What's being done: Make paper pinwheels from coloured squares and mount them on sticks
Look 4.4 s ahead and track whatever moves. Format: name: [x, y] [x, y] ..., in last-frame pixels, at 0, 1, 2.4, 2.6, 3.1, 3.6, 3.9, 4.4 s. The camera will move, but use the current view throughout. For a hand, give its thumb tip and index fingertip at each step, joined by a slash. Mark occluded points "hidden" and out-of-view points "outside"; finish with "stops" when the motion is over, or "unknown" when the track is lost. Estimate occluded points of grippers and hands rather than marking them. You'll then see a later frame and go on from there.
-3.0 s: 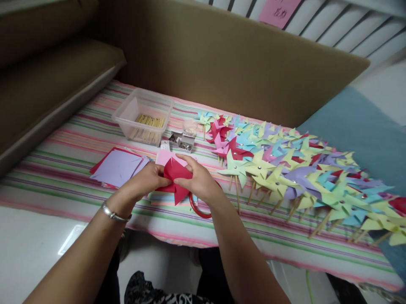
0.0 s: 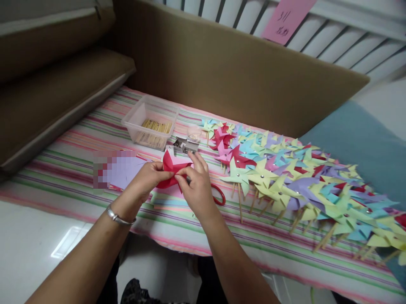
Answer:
red paper pinwheel: [173, 172] [181, 184] [160, 159] [157, 160] [159, 162] stops
left hand: [179, 173]/[177, 171] [179, 186]/[178, 187] [160, 159]/[158, 157] [159, 159]/[157, 156] [163, 161]/[159, 160] stops
right hand: [178, 175]/[177, 177] [183, 185]/[178, 167] [183, 176]/[173, 166] [177, 181]/[164, 166] [174, 177]/[168, 175] [177, 179]/[169, 175] stops

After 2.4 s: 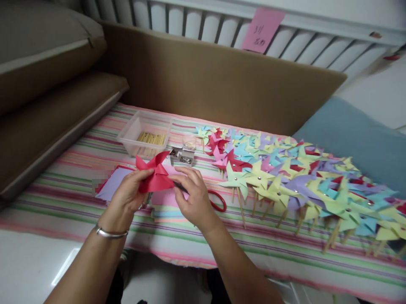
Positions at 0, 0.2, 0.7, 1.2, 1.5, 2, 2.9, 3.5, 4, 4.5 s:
red paper pinwheel: [155, 171] [153, 173] [155, 174] [156, 175] [157, 175] [158, 175] [170, 182] [171, 181] [173, 181] [164, 177]
left hand: [156, 172]/[154, 169] [155, 171]/[153, 168] [159, 173]/[155, 172] [160, 173]/[156, 170] [161, 173]/[156, 171] [161, 172]/[158, 171] [176, 182]/[174, 179] [176, 181]/[174, 179] [177, 181]/[176, 177] [168, 177]/[164, 176]
right hand: [179, 187]/[169, 177] [175, 192]/[160, 179] [170, 188]/[165, 187] [174, 190]/[166, 187] [173, 189]/[166, 185] [174, 188]/[167, 186] [177, 182]/[176, 184] [180, 181]/[178, 180] [177, 182]/[178, 184] [177, 181]/[176, 179]

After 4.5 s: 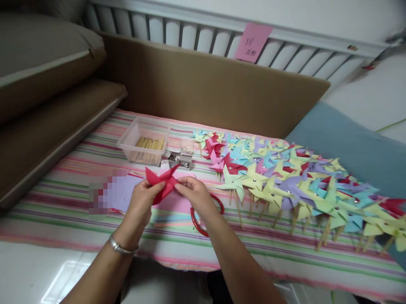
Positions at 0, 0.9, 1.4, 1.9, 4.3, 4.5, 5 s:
red paper pinwheel: [164, 182] [127, 171] [133, 171] [130, 169] hidden [152, 177] [159, 181]
left hand: [168, 182]/[164, 181] [130, 174]/[125, 174] [136, 174]/[130, 174] [134, 171]/[125, 176] unknown
right hand: [177, 186]/[176, 184] [176, 163]/[180, 160] [176, 164]/[180, 161] [178, 164]/[182, 161] [176, 202]/[174, 202] [181, 203]/[176, 205] [187, 184]/[187, 184]

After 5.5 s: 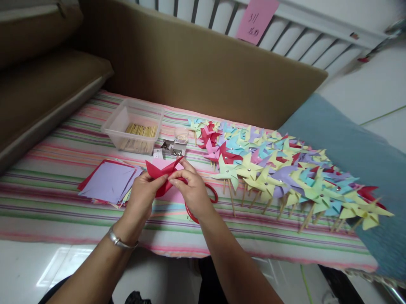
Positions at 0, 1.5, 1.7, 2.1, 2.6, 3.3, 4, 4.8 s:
red paper pinwheel: [165, 175] [165, 176] [165, 177] [168, 180] [170, 181] [168, 181] [168, 182] [121, 189]
left hand: [171, 175]/[169, 173] [171, 177]/[170, 172] [171, 177]/[171, 171] [173, 179]/[173, 176] [173, 181]/[174, 176] [176, 181]/[174, 174] [175, 180]/[174, 175] [115, 189]/[127, 184]
right hand: [171, 179]/[168, 179] [172, 179]/[171, 181] [172, 179]/[173, 181] [172, 181]/[175, 181] [173, 181]/[176, 181] [174, 180]/[176, 181] [174, 181]/[175, 179] [126, 120]/[126, 121]

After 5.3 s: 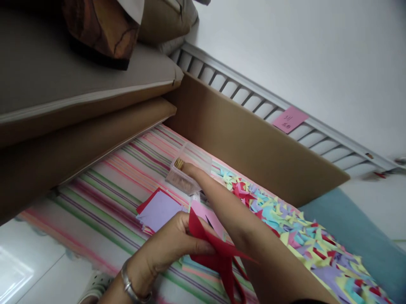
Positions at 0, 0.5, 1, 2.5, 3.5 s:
red paper pinwheel: [218, 249] [215, 243] [230, 253] [237, 242] [235, 242]
left hand: [219, 250]/[220, 243] [220, 245]/[220, 241] [234, 255]/[228, 250] [230, 236]/[238, 238] [230, 237]/[235, 238]

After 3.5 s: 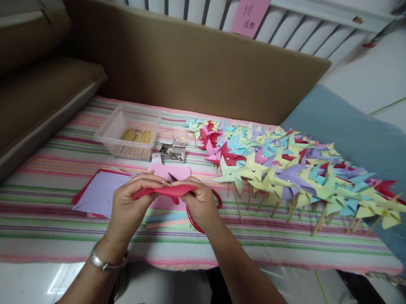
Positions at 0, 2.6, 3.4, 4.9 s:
red paper pinwheel: [169, 191] [205, 115] [195, 127] [193, 130]
wooden stick: hidden [203, 142] [196, 140] [194, 145]
small metal pin: hidden [205, 114] [195, 126] hidden
left hand: [161, 189]/[163, 188] [142, 173]/[139, 164] [142, 173]/[140, 166] unknown
right hand: [176, 189]/[169, 184] [200, 150]/[198, 153] [194, 145]/[198, 143] [181, 188]/[176, 186]

